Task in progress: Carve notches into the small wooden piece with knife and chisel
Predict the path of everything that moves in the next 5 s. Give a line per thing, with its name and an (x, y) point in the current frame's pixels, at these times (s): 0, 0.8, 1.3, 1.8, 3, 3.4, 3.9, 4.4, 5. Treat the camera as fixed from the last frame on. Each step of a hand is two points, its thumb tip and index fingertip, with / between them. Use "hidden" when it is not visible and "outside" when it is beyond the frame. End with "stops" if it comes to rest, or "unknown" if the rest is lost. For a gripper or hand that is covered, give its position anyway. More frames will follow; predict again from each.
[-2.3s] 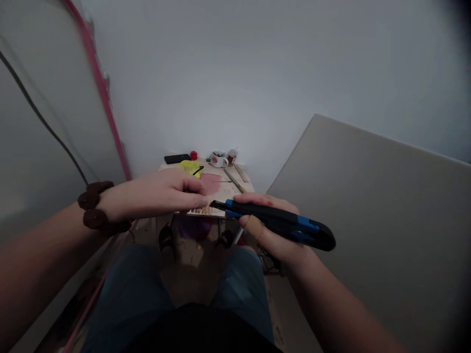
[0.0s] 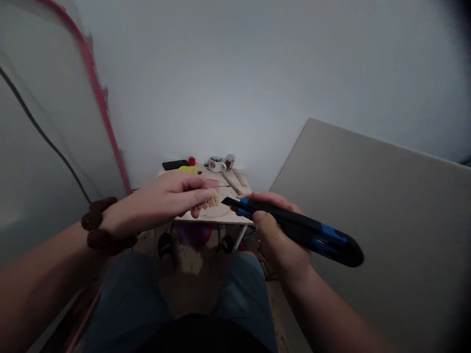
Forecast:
black and blue utility knife: (294, 228) (270, 235) (286, 227) (286, 231) (299, 265) (276, 280) (277, 273) stops
small notched wooden piece: (208, 201) (188, 175) (205, 204) (201, 194) (208, 208) (207, 199) (208, 202) (211, 206) (211, 210)
left hand: (219, 194)/(205, 209) (205, 169)/(201, 185) (219, 195)/(210, 213) (213, 183)/(205, 204) (221, 190)/(216, 201) (221, 204)/(215, 208) (231, 210)/(227, 204) (232, 212)/(225, 219) (233, 223)/(232, 220)
right hand: (250, 209)/(250, 197) (229, 226)/(228, 223) (238, 210)/(239, 199) (242, 216)/(242, 205) (238, 230)/(239, 202) (233, 249)/(232, 222) (237, 245)/(228, 220) unknown

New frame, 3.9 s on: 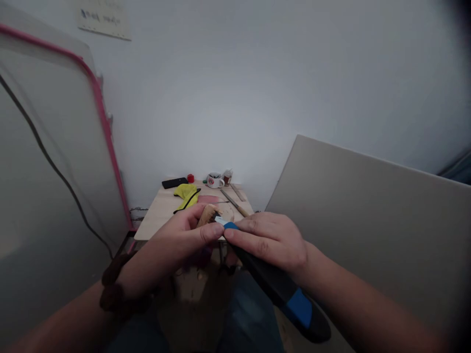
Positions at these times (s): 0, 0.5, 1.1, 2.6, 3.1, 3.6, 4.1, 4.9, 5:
black and blue utility knife: (272, 280) (273, 282) (275, 283) (279, 287) (281, 290) (285, 294) (280, 293) (242, 297) (244, 294)
small notched wooden piece: (207, 217) (210, 221) (210, 224) (210, 225) (208, 226) (207, 227) (209, 230) (205, 227) (205, 226)
left hand: (228, 223)/(225, 218) (229, 225)/(223, 232) (230, 235)/(230, 233) (227, 228)/(216, 243) (228, 229)/(210, 244) (227, 231)/(215, 244) (227, 234)/(208, 247) (220, 236)/(204, 247) (220, 234)/(202, 247)

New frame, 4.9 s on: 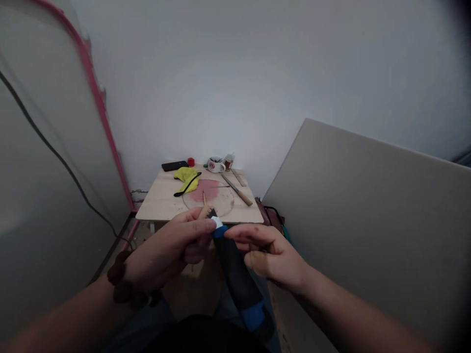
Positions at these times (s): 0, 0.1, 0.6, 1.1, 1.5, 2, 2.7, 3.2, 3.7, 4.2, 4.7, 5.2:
black and blue utility knife: (240, 281) (243, 279) (256, 242) (245, 237) (243, 235) (244, 234) (245, 229) (249, 236) stops
small notched wooden piece: (205, 213) (205, 212) (208, 227) (218, 225) (217, 225) (220, 224) (227, 218) stops
left hand: (220, 222)/(203, 232) (219, 220)/(201, 232) (219, 210)/(220, 231) (226, 212)/(220, 229) (224, 211)/(226, 217) (234, 231)/(227, 232) (242, 230)/(221, 226) (245, 234)/(222, 227) (242, 233)/(226, 225) (242, 230)/(228, 227) (242, 234)/(225, 227) (242, 231)/(223, 227)
right hand: (238, 266)/(223, 240) (242, 286)/(228, 239) (247, 243)/(234, 223) (237, 238)/(224, 229) (234, 241)/(225, 230) (235, 240)/(228, 230) (237, 239)/(230, 221) (237, 245)/(233, 224) (238, 246)/(232, 224) (238, 241)/(233, 222) stops

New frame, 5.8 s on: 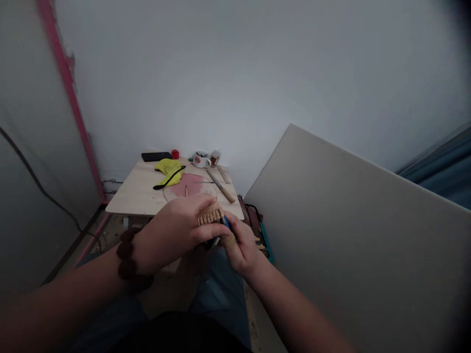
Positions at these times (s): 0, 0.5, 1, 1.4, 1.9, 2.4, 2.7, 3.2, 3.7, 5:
small notched wooden piece: (210, 215) (205, 212) (201, 210) (199, 206) (202, 209) (208, 215) (211, 212) (214, 214) (216, 216) (213, 214)
left hand: (225, 224)/(209, 222) (221, 222)/(211, 219) (216, 214)/(209, 209) (217, 217)/(206, 206) (219, 220)/(206, 214) (221, 219)/(217, 212) (222, 218)/(220, 216) (230, 226)/(224, 216) (230, 228)/(217, 227) (226, 220)/(232, 210)

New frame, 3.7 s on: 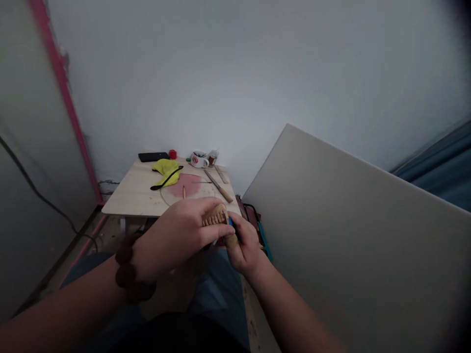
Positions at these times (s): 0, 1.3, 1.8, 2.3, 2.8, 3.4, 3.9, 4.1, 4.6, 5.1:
small notched wooden piece: (215, 216) (212, 213) (208, 205) (204, 209) (206, 213) (206, 212) (208, 215) (208, 216) (197, 211) (197, 210)
left hand: (229, 227)/(216, 227) (225, 219)/(231, 209) (218, 210)/(221, 201) (217, 216)/(219, 196) (217, 220)/(222, 199) (220, 219)/(220, 199) (220, 222)/(223, 201) (219, 223)/(223, 202) (203, 193)/(219, 200) (207, 196)/(220, 203)

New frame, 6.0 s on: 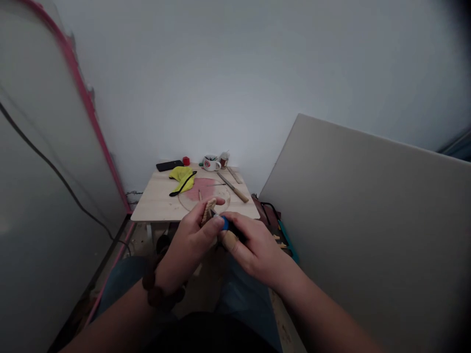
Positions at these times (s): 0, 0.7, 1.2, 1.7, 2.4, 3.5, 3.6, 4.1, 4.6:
black and blue utility knife: (234, 230) (248, 229) (238, 224) (236, 224) (232, 189) (213, 193) stops
small notched wooden piece: (208, 211) (211, 209) (214, 214) (212, 214) (170, 219) (174, 209) (179, 209) (205, 215) (204, 221)
wooden-handled chisel: hidden hidden hidden hidden hidden (224, 182) (232, 196) (253, 232) (260, 245)
left hand: (223, 214)/(224, 202) (218, 211)/(221, 209) (217, 207)/(218, 220) (214, 208)/(214, 219) (180, 214)/(178, 224) (180, 203)/(181, 212) (186, 201)/(187, 209) (216, 211)/(212, 229) (214, 221)/(210, 241)
right hand: (219, 234)/(210, 217) (234, 235)/(226, 222) (233, 225)/(216, 215) (232, 225)/(216, 216) (223, 190)/(225, 191) (211, 186)/(207, 183) (223, 195)/(220, 190) (247, 224)/(235, 222) (245, 235)/(234, 227)

